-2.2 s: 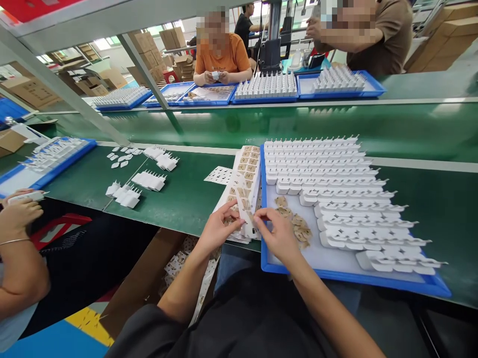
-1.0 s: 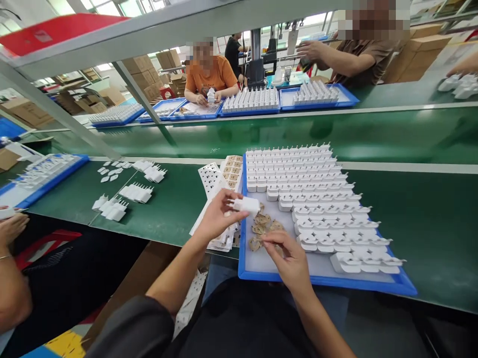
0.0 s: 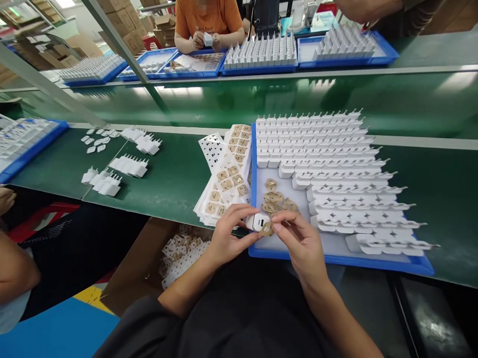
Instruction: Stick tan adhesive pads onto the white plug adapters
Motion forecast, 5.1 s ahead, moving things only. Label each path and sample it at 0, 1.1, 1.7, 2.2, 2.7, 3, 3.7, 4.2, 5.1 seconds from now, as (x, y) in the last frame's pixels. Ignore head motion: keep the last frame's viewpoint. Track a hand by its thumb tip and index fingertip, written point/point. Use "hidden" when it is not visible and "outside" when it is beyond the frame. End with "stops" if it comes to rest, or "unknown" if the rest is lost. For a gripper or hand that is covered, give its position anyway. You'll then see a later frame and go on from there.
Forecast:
white plug adapter: (258, 222) (249, 224) (247, 225) (252, 218) (251, 218) (253, 216) (239, 209) (201, 195) (107, 189)
tan adhesive pad: (267, 229) (256, 225) (253, 226) (254, 222) (255, 225) (255, 224) (258, 222) hidden hidden
left hand: (260, 232)/(258, 211) (258, 234)/(255, 215) (256, 232)/(254, 217) (259, 227)/(247, 216) (258, 225)/(249, 223) (259, 225)/(250, 222) (249, 217)/(238, 203) (218, 201)/(207, 190) (132, 189)/(118, 188)
right hand: (273, 222)/(271, 221) (265, 220)/(263, 220) (259, 218)/(260, 214) (260, 218)/(255, 210) (260, 216)/(255, 212) (256, 218)/(256, 214) (266, 227)/(262, 228) (269, 211)/(268, 206) (266, 211)/(263, 205)

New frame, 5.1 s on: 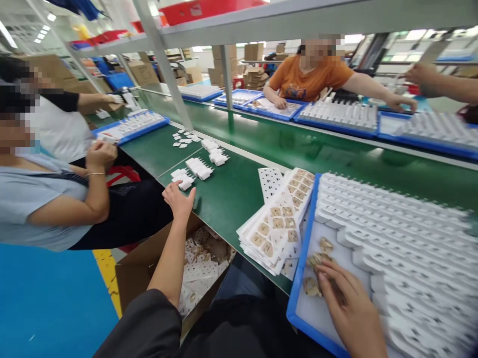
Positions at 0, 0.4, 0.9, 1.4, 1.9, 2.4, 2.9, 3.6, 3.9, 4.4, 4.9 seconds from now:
white plug adapter: (386, 255) (386, 255) (386, 255) (386, 255) (386, 255) (386, 255) (386, 255) (386, 255) (386, 255) (386, 255) (376, 246)
white sheet of tan pads: (275, 228) (275, 228) (282, 218) (308, 268) (327, 247) (311, 243) (328, 260) (283, 210) (252, 200) (245, 212) (243, 214)
tan adhesive pad: hidden hidden hidden hidden hidden hidden hidden (329, 275) (322, 270) (323, 279) (324, 284)
left hand: (197, 189)/(187, 183) (271, 215)/(265, 204) (272, 210)/(271, 201) (307, 235)/(311, 226) (306, 270)/(307, 250) (287, 245)/(286, 239) (294, 252)/(296, 250) (236, 192)/(233, 192) (213, 197)/(207, 190) (237, 207)/(234, 196) (350, 249)/(361, 234)
right hand: (322, 278)/(317, 268) (319, 278)/(314, 270) (319, 278)/(312, 264) (332, 290)/(322, 264) (320, 271)/(340, 247) (310, 288)/(305, 263) (303, 264)/(299, 258) (353, 290)/(349, 284) (344, 287)/(341, 283) (337, 292)/(334, 288) (336, 297)/(329, 296)

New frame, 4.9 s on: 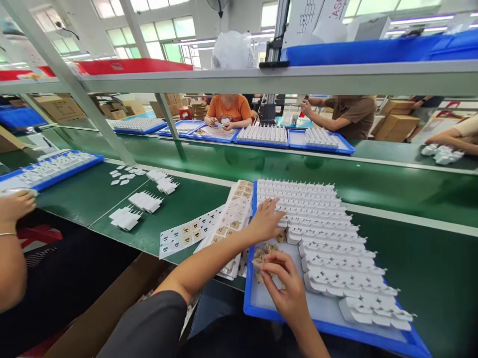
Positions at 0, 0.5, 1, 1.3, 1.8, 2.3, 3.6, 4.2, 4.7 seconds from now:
white plug adapter: (282, 220) (269, 222) (251, 249) (255, 254) (252, 256) (253, 255) (253, 255) (250, 255) (246, 256)
tan adhesive pad: (258, 263) (265, 262) (256, 273) (258, 273) (261, 269) (257, 270) (253, 273) stops
left hand: (279, 231)/(283, 216) (270, 232)/(265, 218) (244, 259)/(247, 244) (248, 270)/(253, 255) (252, 278)/(256, 253) (256, 284)/(259, 255) (257, 279)/(255, 262) stops
right hand: (267, 268)/(261, 270) (273, 269)/(270, 269) (265, 271)/(263, 271) (268, 269)/(266, 270) (269, 264)/(267, 265) (266, 262)/(266, 263) (256, 264)/(255, 260) (257, 261)/(254, 256) (259, 266)/(256, 259)

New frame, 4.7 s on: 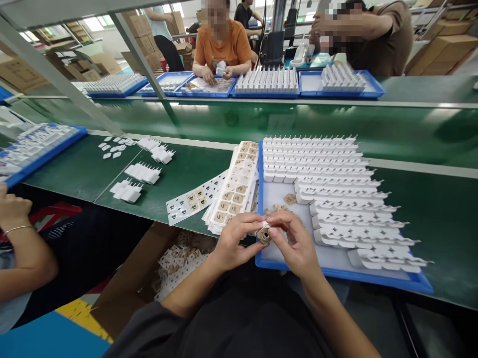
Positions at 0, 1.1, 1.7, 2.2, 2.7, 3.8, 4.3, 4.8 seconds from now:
white plug adapter: (263, 233) (265, 232) (255, 230) (262, 232) (261, 231) (215, 203) (142, 195) (129, 190)
tan adhesive pad: (264, 236) (269, 235) (257, 229) (262, 235) (263, 234) hidden hidden hidden
left hand: (268, 244)/(266, 227) (266, 243)/(264, 228) (263, 240)/(257, 221) (263, 239)/(263, 227) (263, 240)/(264, 227) (220, 206)/(215, 192) (145, 196)/(136, 193) (187, 190)/(182, 181)
right hand: (272, 229)/(269, 224) (263, 232)/(267, 224) (278, 230)/(274, 230) (264, 224)/(263, 224) (265, 222)/(263, 224) (278, 216)/(274, 207) (272, 226)/(269, 216) (272, 224)/(267, 217)

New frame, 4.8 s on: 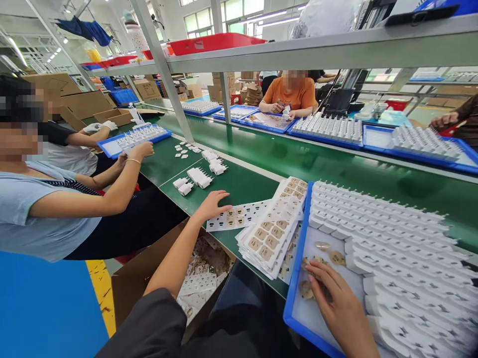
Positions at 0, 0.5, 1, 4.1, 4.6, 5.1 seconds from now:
white plug adapter: hidden hidden hidden (414, 351) (403, 346) (344, 290)
white sheet of tan pads: (236, 216) (243, 215) (297, 261) (408, 294) stops
left hand: (228, 206)/(225, 196) (234, 215)/(234, 210) (275, 263)/(279, 256) (382, 344)/(408, 350) (389, 348)/(405, 344) (357, 314)/(338, 275)
right hand: (311, 280)/(305, 269) (312, 278)/(305, 270) (340, 294)/(335, 246) unknown

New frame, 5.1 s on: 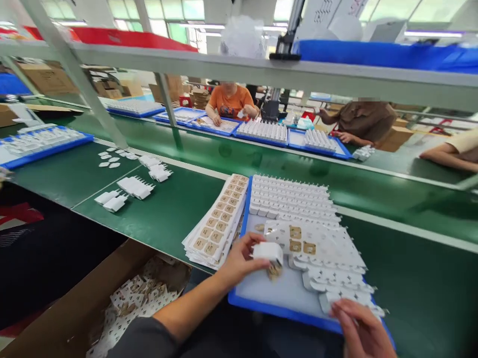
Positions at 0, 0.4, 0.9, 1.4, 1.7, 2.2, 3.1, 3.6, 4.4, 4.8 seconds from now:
white plug adapter: (267, 254) (260, 266) (255, 271) (254, 270) (254, 270) (253, 271) (252, 271) (252, 271) (239, 254) (168, 204)
tan adhesive pad: hidden (261, 298) (264, 278) (259, 273) (258, 272) (256, 272) (253, 277) (253, 278) (256, 293) hidden
left hand: (273, 267)/(265, 244) (257, 277)/(257, 258) (254, 284)/(258, 261) (255, 281)/(260, 259) (255, 281)/(260, 259) (256, 280)/(261, 260) (252, 276)/(255, 270) (252, 276)/(255, 269) (241, 266)/(239, 248) (170, 209)/(166, 202)
right hand: (336, 314)/(340, 308) (271, 288)/(270, 291) (272, 273)/(274, 273) (269, 268)/(270, 267) (268, 268)/(269, 267) (264, 268)/(268, 264) (258, 268)/(259, 265) (258, 268)/(258, 265) (267, 283)/(265, 284) (266, 264)/(261, 256)

